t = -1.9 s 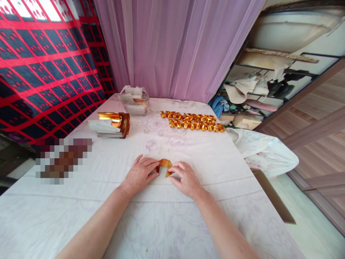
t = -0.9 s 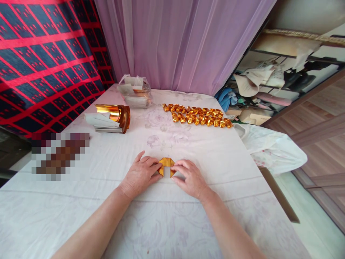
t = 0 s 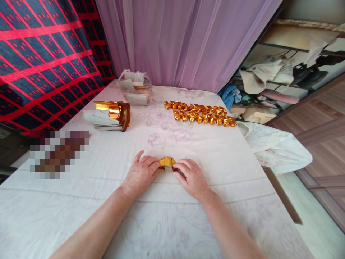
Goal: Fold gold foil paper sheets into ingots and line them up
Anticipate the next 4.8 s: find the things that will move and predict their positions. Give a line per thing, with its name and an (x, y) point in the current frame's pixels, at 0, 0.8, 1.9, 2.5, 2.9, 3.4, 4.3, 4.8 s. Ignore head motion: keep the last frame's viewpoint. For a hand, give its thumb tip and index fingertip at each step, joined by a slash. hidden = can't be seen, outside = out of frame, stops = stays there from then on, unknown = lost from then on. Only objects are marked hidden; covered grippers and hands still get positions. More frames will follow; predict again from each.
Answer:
left hand: (159, 168)/(161, 166) (160, 162)/(158, 165) (159, 162)/(161, 159) (167, 172)/(168, 162) (172, 170)/(172, 158) stops
right hand: (176, 170)/(172, 169) (176, 163)/(175, 164) (178, 162)/(173, 162) (178, 165)/(172, 159) (179, 167)/(173, 160) (184, 171)/(177, 165) (182, 171)/(177, 165) (183, 170)/(175, 162)

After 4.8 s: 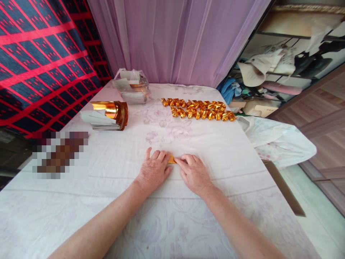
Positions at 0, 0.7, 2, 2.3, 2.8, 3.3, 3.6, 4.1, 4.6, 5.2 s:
folded gold foil ingot: (171, 160) (172, 159) (167, 158) (168, 158) (166, 158) (166, 158) (166, 158) (165, 158) (160, 160) (160, 161)
left hand: (170, 166)/(171, 155) (170, 165)/(172, 155) (159, 160)/(163, 161) (158, 160)/(163, 160) (157, 163)/(164, 160) (160, 169)/(164, 163) (156, 170)/(160, 162) (154, 168)/(157, 162) (154, 169)/(158, 163) (153, 164)/(157, 163)
right hand: (182, 167)/(174, 158) (181, 159)/(178, 157) (175, 163)/(171, 161) (180, 164)/(172, 163) (177, 163)/(172, 162) (177, 163)/(172, 162) (177, 163)/(172, 162) (177, 163)/(171, 162) (163, 157)/(163, 159) (163, 157)/(164, 157)

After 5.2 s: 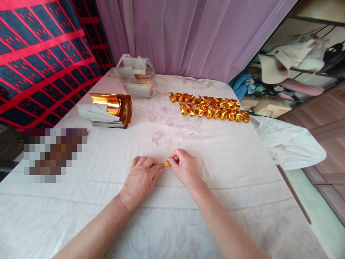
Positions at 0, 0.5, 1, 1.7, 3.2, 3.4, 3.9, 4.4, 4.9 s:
folded gold foil ingot: (167, 164) (169, 162) (171, 160) (170, 161) (177, 140) stops
left hand: (161, 169)/(164, 166) (161, 168)/(164, 166) (161, 169)/(164, 165) (160, 167)/(164, 164) (164, 142)/(165, 143) stops
right hand: (171, 159)/(171, 160) (175, 154)/(174, 156) (175, 169)/(168, 161) (177, 168)/(171, 158) (184, 144)/(181, 139) (182, 142)/(180, 137) (182, 145)/(180, 139) stops

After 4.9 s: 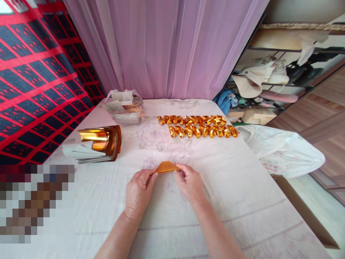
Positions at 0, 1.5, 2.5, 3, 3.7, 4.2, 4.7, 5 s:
folded gold foil ingot: (167, 167) (163, 176) stops
left hand: (154, 173)/(155, 172) (154, 173)/(153, 177) (155, 175)/(155, 180) (155, 175)/(155, 183) (157, 176)/(156, 185) (157, 177)/(156, 186) (156, 175)/(155, 182) (155, 174)/(155, 181)
right hand: (177, 171)/(174, 166) (174, 174)/(172, 177) (175, 175)/(174, 181) (175, 175)/(175, 183) stops

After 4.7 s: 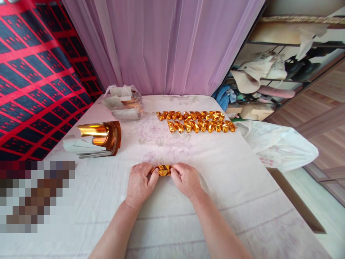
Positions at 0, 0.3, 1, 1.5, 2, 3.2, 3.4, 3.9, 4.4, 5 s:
folded gold foil ingot: (164, 170) (164, 170) (161, 169) (159, 168) (161, 130) stops
left hand: (156, 169)/(155, 176) (155, 168)/(155, 175) (152, 163)/(152, 168) (129, 156)/(136, 159) (127, 155)/(136, 158) (98, 159)/(116, 167) (87, 162)/(107, 169) (89, 161)/(109, 167) stops
right hand: (174, 169)/(176, 178) (174, 169)/(176, 178) (173, 168)/(176, 177) (172, 171)/(173, 179) (167, 135)/(168, 140) (128, 135)/(132, 135) (109, 132)/(123, 128) (108, 136)/(121, 132) (115, 136)/(116, 140) (115, 135)/(115, 136)

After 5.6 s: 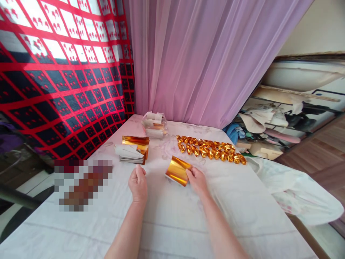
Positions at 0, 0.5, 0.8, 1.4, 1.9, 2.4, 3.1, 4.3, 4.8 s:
flat gold foil sheet: (178, 171) (184, 185) (184, 185) (184, 185) (184, 185) (184, 184) (188, 187) (190, 185) (191, 189)
smartphone in maroon case: (86, 187) (94, 179) (95, 177) (86, 181) (92, 187) (96, 174) (100, 177) stops
left hand: (138, 165)/(144, 175) (99, 181)/(87, 178) (100, 181)/(87, 174) (84, 173)/(97, 175) (84, 179)/(104, 170) (101, 176)/(98, 169) (105, 178)/(100, 172) (106, 178)/(99, 169) (109, 179)/(101, 171)
right hand: (187, 168)/(185, 172) (192, 179)/(193, 184) (192, 179)/(192, 183) (191, 179)/(191, 182) (192, 179)/(192, 182) (193, 178)/(192, 181) (197, 182)/(196, 184) (199, 182)/(199, 183) (202, 186)/(200, 184)

